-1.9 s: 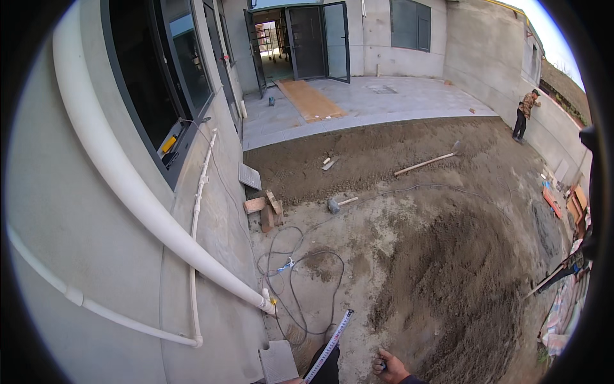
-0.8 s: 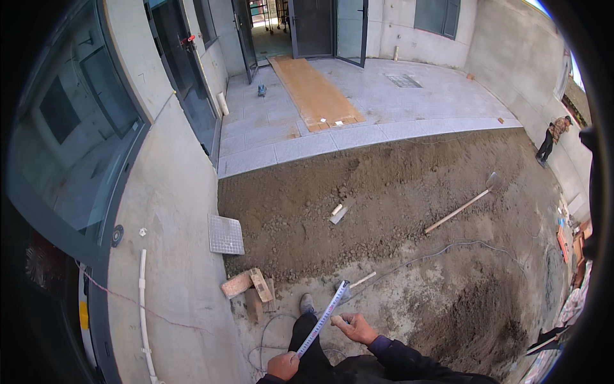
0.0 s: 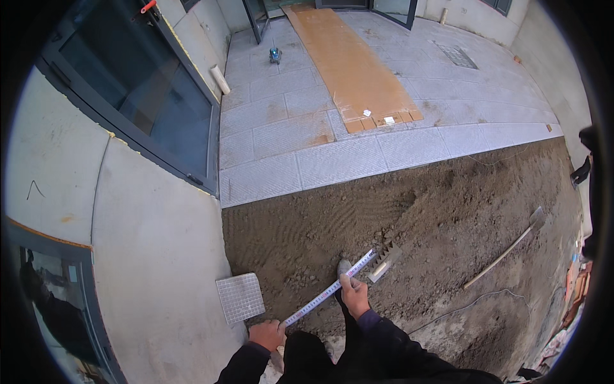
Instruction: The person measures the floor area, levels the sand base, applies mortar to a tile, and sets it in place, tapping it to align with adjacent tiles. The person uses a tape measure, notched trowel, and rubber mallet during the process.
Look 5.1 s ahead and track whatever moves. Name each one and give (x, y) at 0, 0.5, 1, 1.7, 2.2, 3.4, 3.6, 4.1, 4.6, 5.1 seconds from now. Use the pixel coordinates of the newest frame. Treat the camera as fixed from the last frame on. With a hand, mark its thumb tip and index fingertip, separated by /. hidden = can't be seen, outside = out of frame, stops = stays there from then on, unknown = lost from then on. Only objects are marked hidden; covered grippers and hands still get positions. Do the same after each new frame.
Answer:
teal tape measure: (326, 292) (317, 200) (312, 190) stops
blue-tipped marker pen: hidden hidden (349, 211) (341, 207) (359, 180) (354, 182) stops
left hand: (283, 325)/(275, 330) (276, 215)/(272, 217) (278, 197)/(275, 198) stops
right hand: (343, 275)/(340, 288) (340, 187)/(337, 196) (346, 204)/(345, 205) (342, 207)/(342, 206) (359, 181)/(359, 180) (354, 183)/(355, 182) stops

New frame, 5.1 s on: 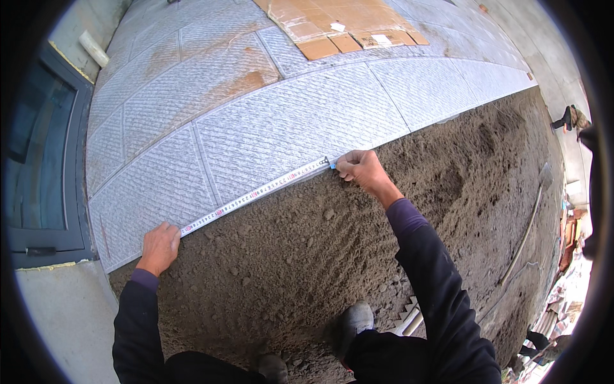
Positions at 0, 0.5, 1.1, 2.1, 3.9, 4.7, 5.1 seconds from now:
blue-tipped marker pen: (335, 165) (339, 160) (335, 164) (355, 175) hidden hidden hidden
right hand: (339, 163)/(340, 165) (342, 157)/(342, 160) (337, 161)/(338, 161) (358, 172)/(359, 171) unknown

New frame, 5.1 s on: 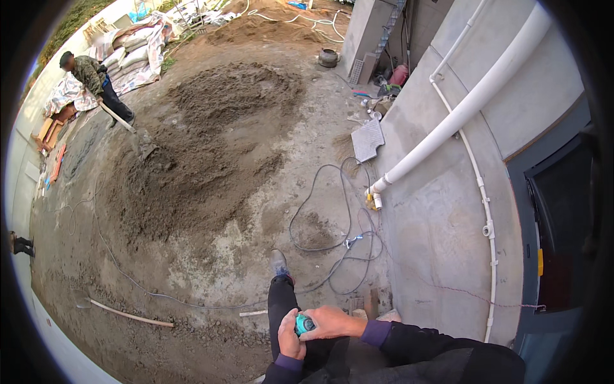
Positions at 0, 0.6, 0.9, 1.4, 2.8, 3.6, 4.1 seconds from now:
teal tape measure: (304, 324) (354, 203) (356, 207) (356, 205) (356, 205) (356, 205) hidden
left hand: (290, 316)/(296, 309) (271, 269)/(266, 267) (283, 251)/(278, 249) (298, 241)/(291, 235) outside (325, 311)/(327, 306) (358, 333)/(360, 330)
right hand: (302, 339)/(308, 319) (349, 213)/(359, 216) (357, 218)/(365, 219) (368, 254)/(364, 261) (261, 374)/(255, 379) (216, 357)/(207, 353) (248, 383)/(241, 377)

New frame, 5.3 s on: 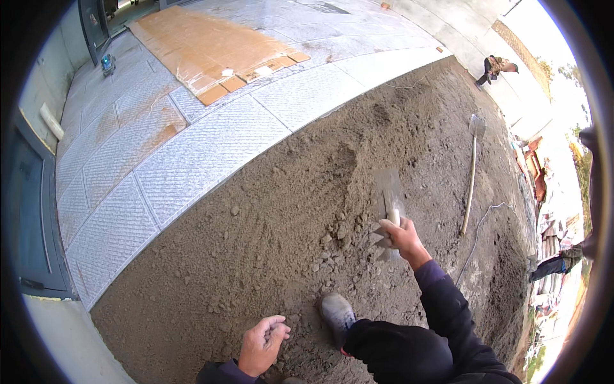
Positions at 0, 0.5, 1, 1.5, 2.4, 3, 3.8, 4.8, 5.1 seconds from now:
notched trowel: (389, 211) (396, 127) (354, 158) (339, 199) (268, 209) (245, 226) (254, 210) (382, 165) (362, 180)
left hand: (280, 327)/(280, 320) (239, 326)/(241, 324) (256, 329)/(260, 325) (256, 338)/(260, 331) (263, 358)/(267, 348) (267, 348)/(270, 340) (274, 342)/(275, 334) (252, 342)/(255, 336) (277, 344)/(277, 334)
right hand: (383, 221)/(386, 222) (383, 136)/(391, 147) (349, 160)/(355, 177) (318, 197)/(326, 203) (257, 228)/(276, 231) (232, 247)/(251, 245) (263, 198)/(269, 218) (372, 172)/(377, 176) (366, 185)/(370, 199)

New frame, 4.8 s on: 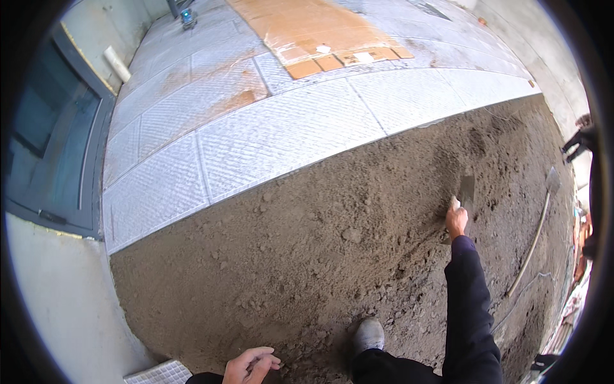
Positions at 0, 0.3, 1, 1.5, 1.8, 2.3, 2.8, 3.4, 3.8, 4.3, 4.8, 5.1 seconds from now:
notched trowel: (465, 200) (445, 211) (248, 235) (197, 276) (206, 272) (215, 249) (318, 208) (389, 199) (298, 244) (198, 330) (208, 305) (242, 273)
left hand: (270, 360)/(275, 352) (295, 371)/(300, 359) outside/(333, 377) outside/(361, 381) outside/(363, 380) outside/(354, 382) outside outside outside outside/(376, 381) outside outside
right hand: (453, 202)/(456, 208) (445, 218)/(443, 234) (241, 255)/(261, 251) (201, 265)/(206, 283) (194, 283)/(213, 281) (198, 259)/(220, 262) (307, 214)/(323, 222) (373, 212)/(387, 216) (290, 268)/(308, 266) (210, 353)/(218, 344) (206, 330)/(220, 321) (237, 297)/(251, 289)

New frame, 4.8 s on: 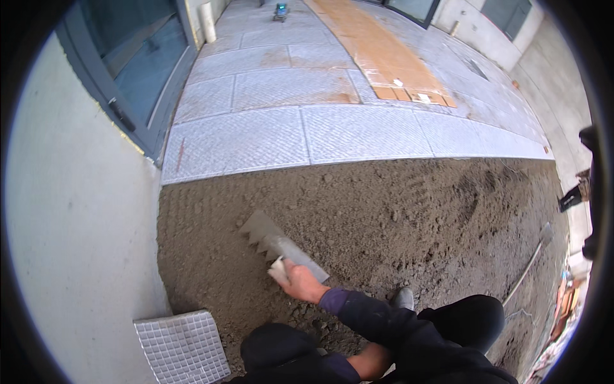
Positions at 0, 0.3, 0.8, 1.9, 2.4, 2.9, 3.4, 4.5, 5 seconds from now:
notched trowel: (282, 250) (322, 226) (464, 241) (408, 214) (355, 213) (350, 209) (353, 203) (429, 216) (462, 254)
left hand: (391, 358)/(397, 350) (373, 365)/(374, 364) (364, 354)/(359, 346) (377, 348)/(376, 342) (372, 366)/(375, 360) (363, 366)/(365, 361) (376, 363)/(377, 359) (381, 356)/(381, 348) (372, 352)/(374, 340)
right hand: (274, 274)/(287, 269) (314, 246)/(323, 243) (466, 229)/(460, 244) (413, 223)/(411, 232) (364, 206)/(358, 220) (336, 215)/(344, 221) (355, 211)/(354, 213) (423, 236)/(430, 233) (466, 251)/(459, 258)

